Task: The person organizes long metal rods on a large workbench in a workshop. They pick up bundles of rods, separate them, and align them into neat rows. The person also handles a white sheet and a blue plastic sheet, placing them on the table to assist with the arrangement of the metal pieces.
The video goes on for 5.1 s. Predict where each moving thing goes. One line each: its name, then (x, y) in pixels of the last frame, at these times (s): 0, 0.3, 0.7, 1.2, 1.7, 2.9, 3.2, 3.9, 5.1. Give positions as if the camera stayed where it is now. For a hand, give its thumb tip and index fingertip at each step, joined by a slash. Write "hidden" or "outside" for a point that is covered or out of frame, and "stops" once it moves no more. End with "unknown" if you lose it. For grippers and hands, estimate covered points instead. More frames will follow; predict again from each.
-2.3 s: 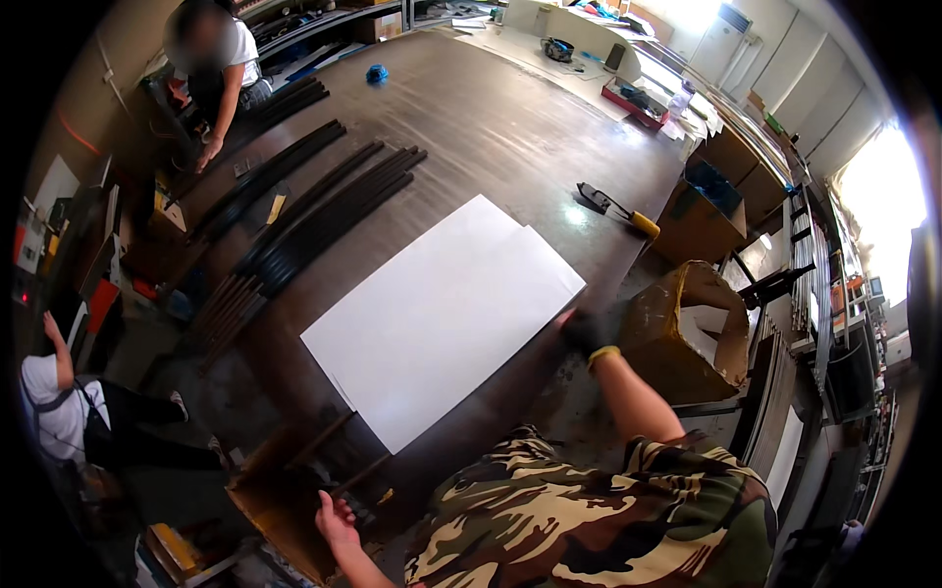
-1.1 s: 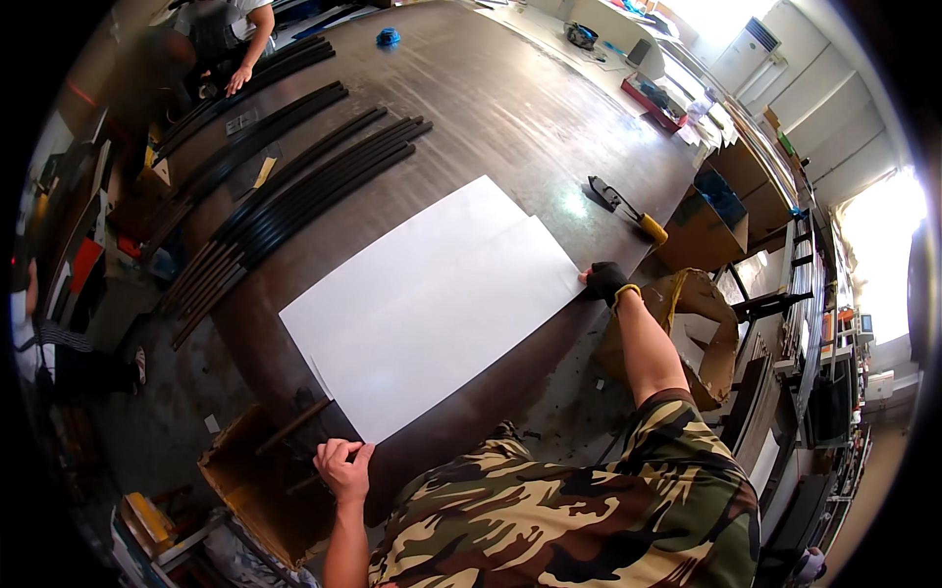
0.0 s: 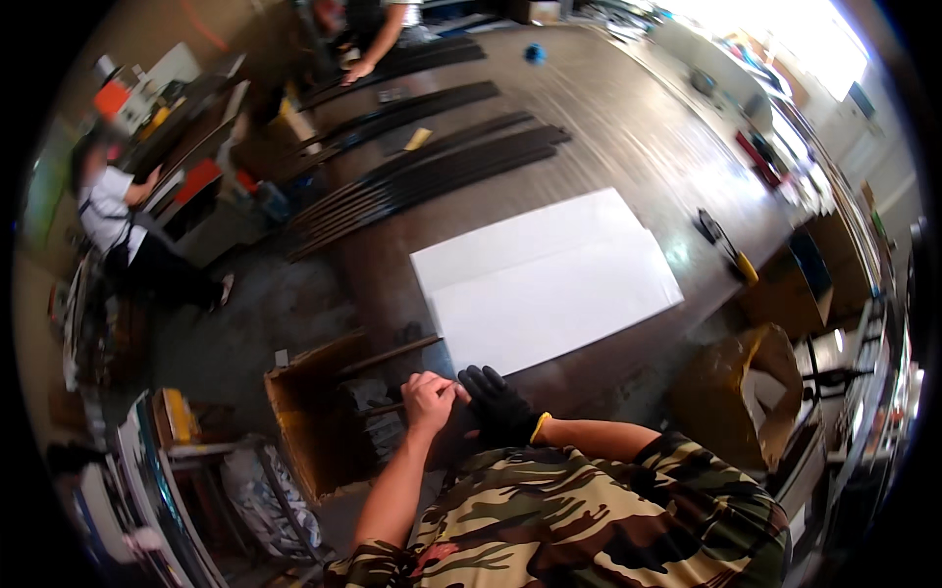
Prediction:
white backing sheet: (556, 304) (564, 303) (563, 297) (565, 286) (564, 281) (564, 283) (568, 276) (768, 294) hidden
long metal rod: (386, 407) (455, 388) (458, 397) (472, 387) (474, 381) (473, 383) (494, 378) (525, 369) (532, 365)
left hand: (455, 387)/(450, 387) (441, 404)/(434, 392) (445, 409)/(440, 410) (453, 401)/(447, 401) (454, 397)/(448, 397) (452, 399)/(446, 400) (453, 400)/(446, 401) (417, 419)/(415, 414) (472, 520)/(458, 515)
right hand: (469, 436)/(462, 385) (494, 386)/(489, 357) (475, 396)/(472, 373) (479, 379)/(486, 375) (482, 371)/(489, 361) (481, 370)/(490, 366) (516, 325)/(519, 329) (813, 361)/(812, 366) (734, 278)/(746, 257)

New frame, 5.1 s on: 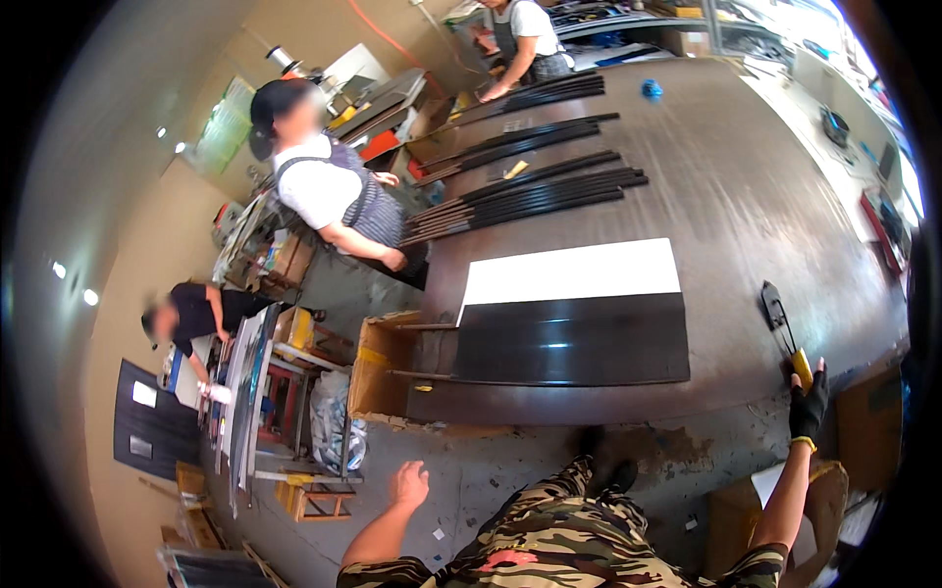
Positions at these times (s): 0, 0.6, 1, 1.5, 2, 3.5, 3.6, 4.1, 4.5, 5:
yellow-handled sealing iron: (787, 337) (709, 408) (559, 446) (445, 406) (668, 408) (487, 395) (447, 401) (646, 408) (607, 398) (444, 396)
left hand: (425, 473)/(420, 464) (409, 404)/(402, 388) (421, 377)/(421, 369) (419, 371)/(420, 368) (416, 376)/(416, 371) stops
right hand: (802, 380)/(824, 359) (699, 446)/(711, 432) (613, 459)/(623, 465) (464, 424)/(483, 422) (696, 428)/(695, 440) (533, 428)/(540, 431) (463, 424)/(479, 422) (654, 435)/(662, 435) (620, 428)/(628, 432) (461, 423)/(482, 420)

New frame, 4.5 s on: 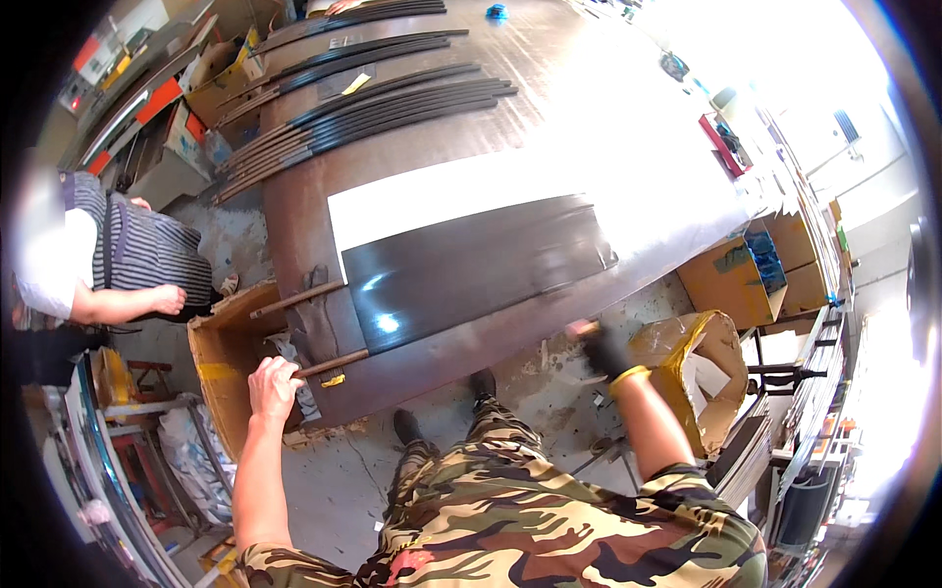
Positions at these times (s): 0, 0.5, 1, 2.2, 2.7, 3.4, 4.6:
dark plastic sheet: (478, 272) (478, 272) (478, 272) (471, 265) (459, 205) (384, 162) (141, 110)
long metal rod: (449, 328) (454, 323) (452, 329) (447, 328) (406, 266) (337, 193) hidden
long metal rod: (297, 298) (297, 298) (297, 298) (297, 298) (297, 298) (297, 298) (267, 315)
yellow-handled sealing iron: (570, 306) (379, 383) (657, 256) (669, 226) stops
left hand: (298, 383)/(293, 373) (302, 383)/(293, 374) (294, 385)/(288, 376) (367, 368)/(355, 343) (310, 270)/(304, 267) (240, 233)/(235, 225) (340, 286)/(334, 292)
right hand: (570, 332)/(573, 335) (405, 406)/(418, 391) (655, 261)/(657, 278) (489, 304)/(503, 297) (586, 201)/(562, 191) (490, 170)/(491, 174) (582, 206)/(588, 206)

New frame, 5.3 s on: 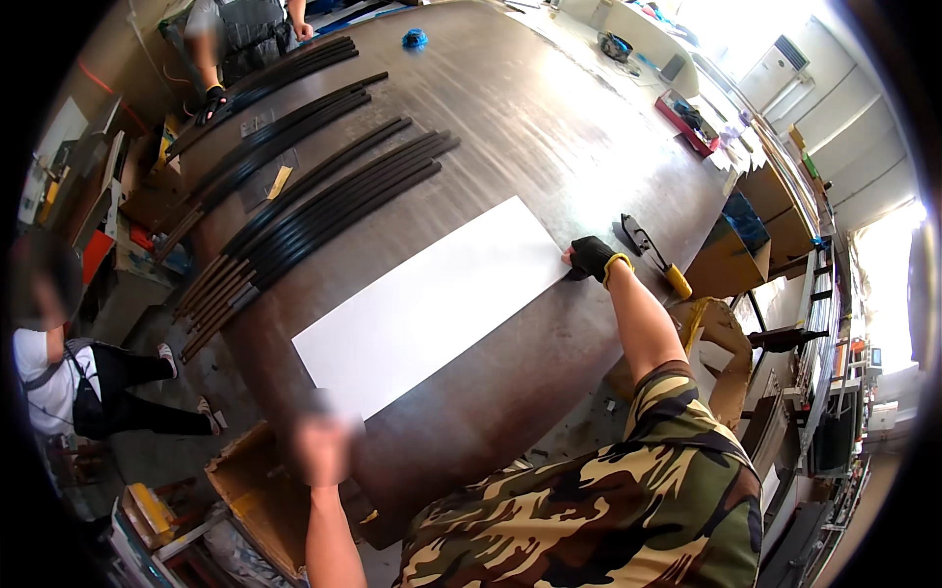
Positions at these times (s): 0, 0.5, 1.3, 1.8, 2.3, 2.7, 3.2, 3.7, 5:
white backing sheet: (437, 309) (436, 310) (437, 313) (426, 318) (422, 319) (414, 323) (417, 319) (479, 247) (763, 353)
long metal rod: (283, 468) (285, 466) (287, 464) (330, 437) (335, 431) (335, 431) (336, 430) (403, 382) (398, 350)
left hand: (340, 427)/(335, 427) (342, 427)/(335, 428) (344, 424)/(338, 425) (318, 424)/(312, 414) (324, 440)/(316, 439) (325, 439)/(315, 439) (325, 439)/(315, 439) (324, 432)/(315, 433) (317, 459)/(297, 449)
right hand: (566, 260)/(571, 259) (564, 258)/(565, 262) (572, 257)/(586, 239) (350, 471)/(329, 425) (359, 413)/(352, 396) (350, 410)/(352, 406) (352, 405)/(356, 400) (554, 251)/(552, 256) (814, 336)/(812, 336)

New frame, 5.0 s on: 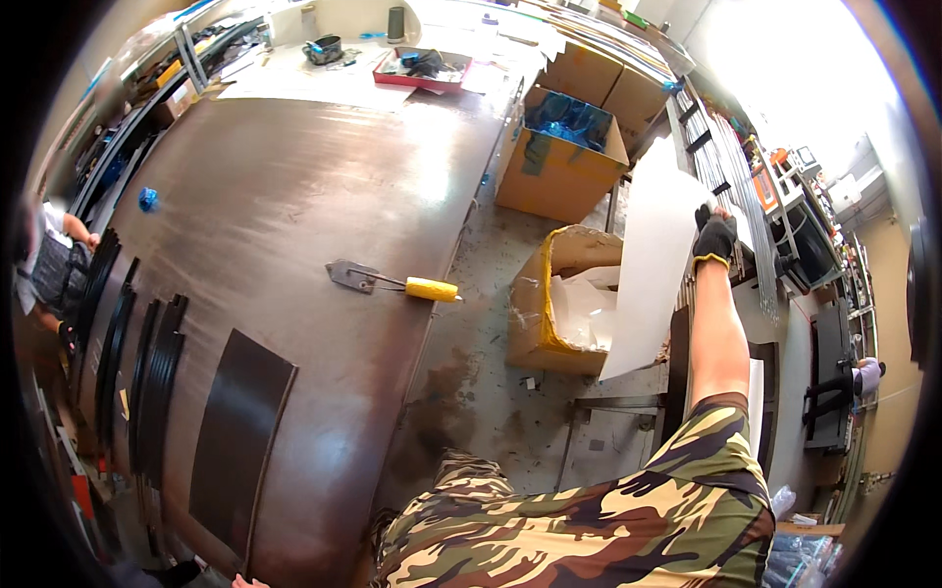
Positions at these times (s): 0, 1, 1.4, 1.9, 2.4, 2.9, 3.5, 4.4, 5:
long metal rod: (261, 478) (276, 479) (268, 486) (279, 483) (280, 487) (279, 485) (283, 484) (276, 484) (286, 478)
yellow-handled sealing iron: (390, 282) (394, 304) (276, 537) (360, 331) (279, 513) (278, 532) (316, 416) (272, 517) (346, 329)
right hand: (716, 206)/(713, 208) (415, 320)/(426, 311) (311, 534)/(310, 518) (374, 333)/(390, 338) (310, 507)/(305, 492) (310, 531)/(309, 516) (336, 419)/(349, 416) (309, 523)/(310, 508) (359, 339)/(377, 336)

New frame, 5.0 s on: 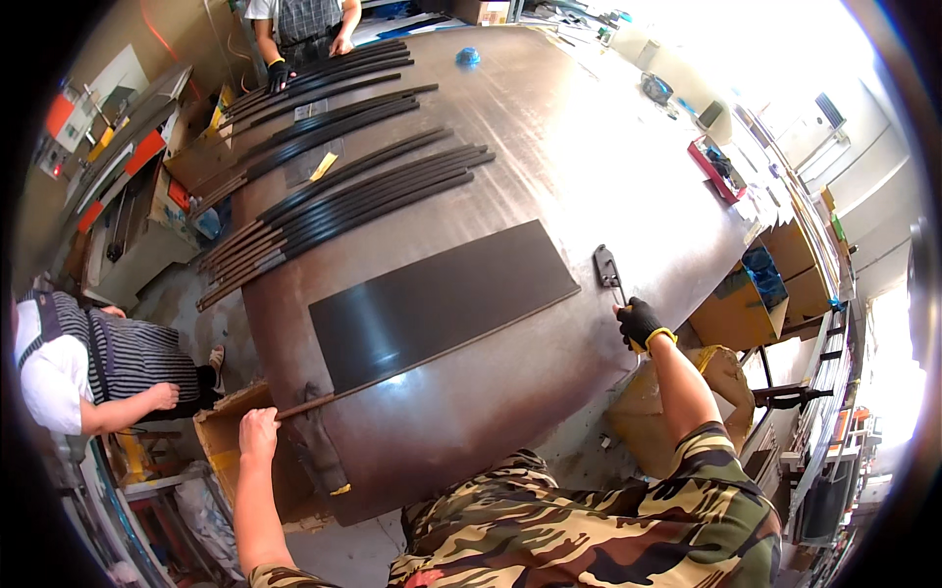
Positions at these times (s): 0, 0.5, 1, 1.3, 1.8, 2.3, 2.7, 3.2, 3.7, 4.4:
dark plastic sheet: (443, 306) (443, 306) (439, 305) (440, 298) (343, 298) (333, 304) hidden hidden hidden hidden
long metal rod: (422, 360) (417, 366) (394, 374) (392, 364) (323, 341) hidden hidden hidden hidden hidden
yellow-handled sealing iron: (618, 294) (652, 286) stops
left hand: (277, 425)/(271, 420) (277, 420)/(278, 421) (343, 407)/(331, 393) (340, 384)/(330, 374) (232, 373)/(227, 365) (363, 431)/(344, 405) (378, 420)/(365, 398) (445, 457)/(430, 433) (456, 467)/(445, 439) (437, 474)/(424, 444)
right hand: (612, 308)/(622, 316) (407, 401)/(410, 351) (414, 429)/(417, 392) (474, 431)/(493, 403) (458, 425)/(477, 404) (454, 412)/(476, 389) (452, 420)/(456, 405) (529, 537)/(531, 538) (521, 540)/(518, 537) (536, 519)/(537, 522)

